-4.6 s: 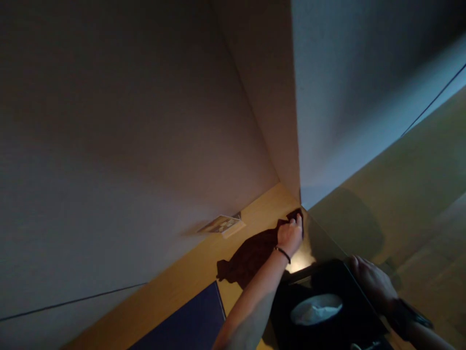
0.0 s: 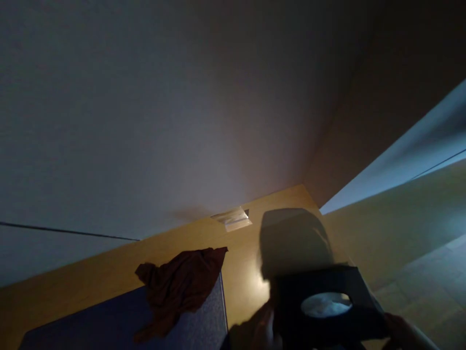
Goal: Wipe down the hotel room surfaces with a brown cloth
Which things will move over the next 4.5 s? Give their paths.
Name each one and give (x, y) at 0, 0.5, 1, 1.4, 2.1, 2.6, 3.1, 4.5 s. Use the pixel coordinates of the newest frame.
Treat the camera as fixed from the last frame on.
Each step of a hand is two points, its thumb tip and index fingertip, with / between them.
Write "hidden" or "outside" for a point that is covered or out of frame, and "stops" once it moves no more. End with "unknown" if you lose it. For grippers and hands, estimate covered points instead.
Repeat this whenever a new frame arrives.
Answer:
brown cloth: (179, 287) (179, 287) (179, 287) (184, 282) (329, 255) (297, 270) stops
black tissue box: (326, 305) (288, 204) (288, 200) stops
left hand: (272, 336)/(278, 308) (262, 231)/(263, 218) (264, 229)/(263, 213) (200, 264)/(186, 256) (351, 262)/(348, 250) (289, 252)/(292, 237) (300, 256)/(303, 243) (287, 237)/(290, 225)

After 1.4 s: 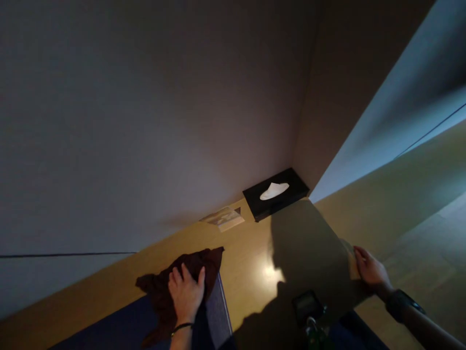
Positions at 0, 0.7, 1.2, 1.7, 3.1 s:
brown cloth: (181, 287) (318, 241) (287, 261) stops
left hand: (196, 268)/(182, 262) (339, 245)/(336, 234) (280, 244)/(282, 229) (291, 246)/(293, 233) (278, 229)/(281, 218)
right hand: (355, 250)/(350, 249) (361, 267)/(356, 265) (359, 264)/(352, 264) (359, 261)/(352, 266) (359, 259)/(352, 265)

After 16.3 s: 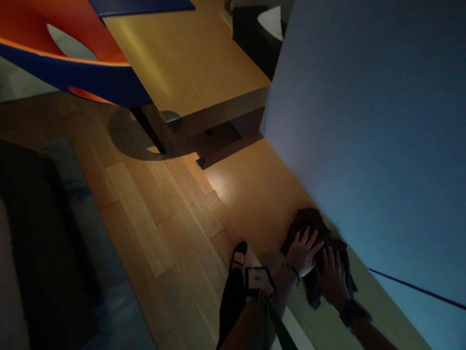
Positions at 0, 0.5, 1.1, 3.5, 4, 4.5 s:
brown cloth: (319, 253) outside (396, 344) outside outside outside
left hand: (318, 260)/(323, 242) outside (382, 334)/(387, 321) outside outside outside
right hand: (317, 265)/(324, 248) outside outside outside unknown

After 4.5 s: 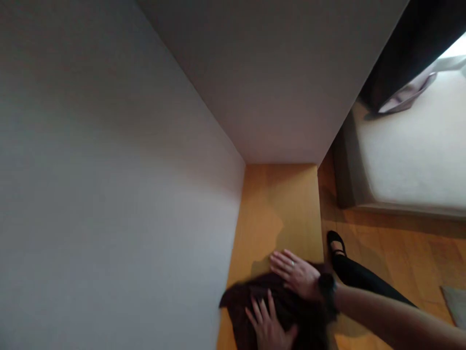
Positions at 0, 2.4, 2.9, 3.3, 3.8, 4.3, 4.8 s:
brown cloth: (277, 309) outside outside outside outside outside outside
dark purple-brown curtain: (411, 53) hidden outside outside outside outside outside
right hand: (289, 285)/(274, 267) outside outside outside outside outside outside

